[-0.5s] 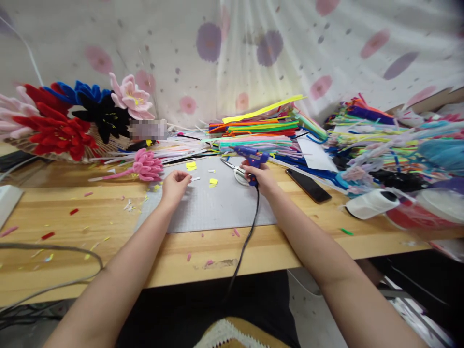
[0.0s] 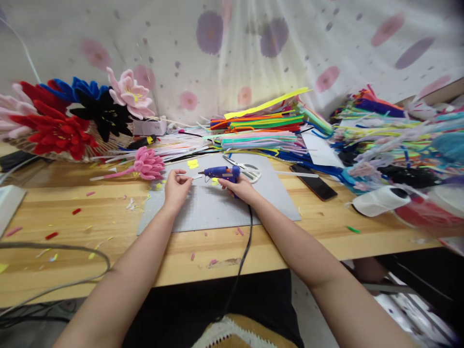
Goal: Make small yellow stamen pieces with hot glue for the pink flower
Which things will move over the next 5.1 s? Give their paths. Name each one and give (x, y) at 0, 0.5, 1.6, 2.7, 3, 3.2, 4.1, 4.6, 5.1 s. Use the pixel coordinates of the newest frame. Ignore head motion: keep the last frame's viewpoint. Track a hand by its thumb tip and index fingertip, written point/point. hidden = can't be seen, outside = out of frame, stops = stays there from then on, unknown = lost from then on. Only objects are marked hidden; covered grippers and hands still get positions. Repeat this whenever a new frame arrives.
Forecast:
blue hot glue gun: (225, 173) (223, 175) (222, 176) (223, 176) (230, 171) (258, 156) (268, 161) stops
right hand: (218, 180)/(223, 188) (216, 181)/(222, 188) (216, 183)/(219, 184) (216, 183)/(218, 181) (225, 178)/(227, 177) (249, 163)/(250, 166) (261, 167)/(268, 167) (232, 180)/(232, 178) (218, 184)/(218, 176)

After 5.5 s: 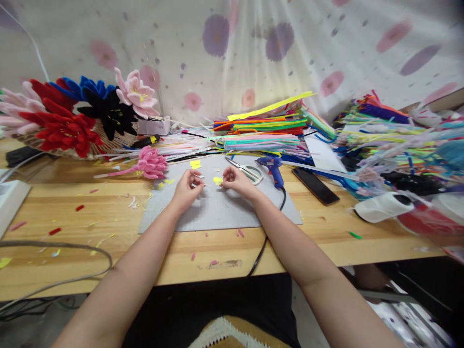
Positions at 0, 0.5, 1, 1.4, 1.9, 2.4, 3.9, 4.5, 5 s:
tiny yellow fuzzy snippet: (220, 185) (211, 187) (211, 188) (212, 184) (211, 185) (211, 181) (207, 180) stops
left hand: (204, 185)/(199, 176) (204, 189)/(205, 178) (204, 189)/(206, 178) (204, 188)/(204, 177) (202, 187)/(201, 176) (202, 178)/(195, 170) (204, 175)/(196, 173) (203, 176)/(192, 174) (203, 176)/(187, 174)
right hand: (220, 184)/(224, 176) (215, 186)/(213, 179) (216, 187)/(210, 181) (216, 185)/(211, 180) (213, 186)/(211, 180) (211, 179)/(215, 175) (207, 179)/(213, 174) stops

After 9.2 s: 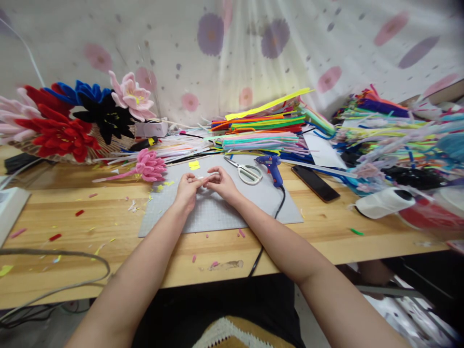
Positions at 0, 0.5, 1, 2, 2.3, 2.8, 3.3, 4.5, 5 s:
blue hot glue gun: (271, 165) (271, 165) (271, 165) (271, 165) (271, 165) (270, 164) (239, 170) (230, 176) (231, 176)
left hand: (208, 180)/(194, 176) (207, 174)/(200, 173) (207, 177)/(192, 174) (206, 177)/(191, 174) (202, 175)/(187, 173) (199, 174)/(185, 172) (201, 176)/(188, 173) stops
right hand: (204, 186)/(209, 173) (207, 182)/(214, 173) (205, 184)/(212, 173) (206, 183)/(212, 175) (223, 187)/(226, 181) (265, 171)/(270, 171) (233, 174)/(237, 184) (224, 182)/(226, 185) (224, 182)/(227, 185)

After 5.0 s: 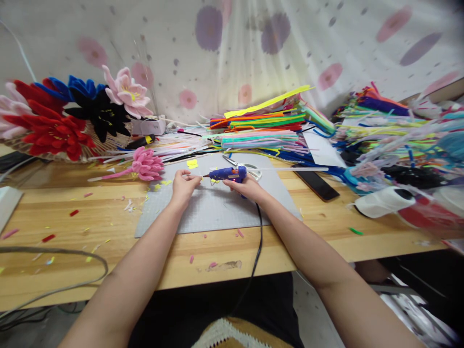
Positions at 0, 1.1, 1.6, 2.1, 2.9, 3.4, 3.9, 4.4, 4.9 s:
blue hot glue gun: (230, 175) (229, 177) (256, 160) (233, 173) (232, 174) (234, 177) (271, 161) (274, 162) (273, 166)
right hand: (223, 181)/(226, 184) (223, 184)/(224, 184) (247, 165)/(252, 177) (227, 181)/(233, 186) (225, 182)/(229, 184) (229, 183)/(233, 185) (263, 165)/(268, 167) (265, 165)/(271, 167) (255, 182)/(267, 184)

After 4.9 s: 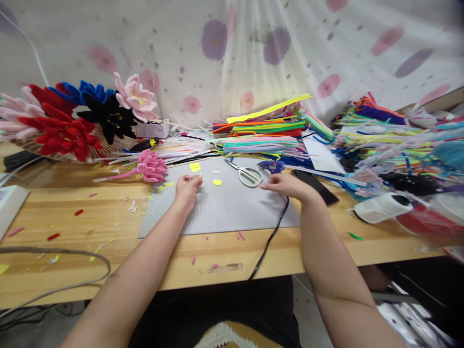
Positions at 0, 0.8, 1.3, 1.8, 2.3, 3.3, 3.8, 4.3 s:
left hand: (203, 176)/(188, 177) (206, 176)/(195, 177) (208, 181)/(193, 176) (208, 179)/(191, 174) (209, 182)/(193, 174) (177, 174)/(167, 173) (186, 175)/(174, 173) (186, 175)/(177, 174)
right hand: (257, 185)/(268, 187) (207, 184)/(213, 173) (206, 185)/(213, 174) (206, 186)/(212, 174) (208, 188)/(213, 175) (230, 177)/(224, 171) stops

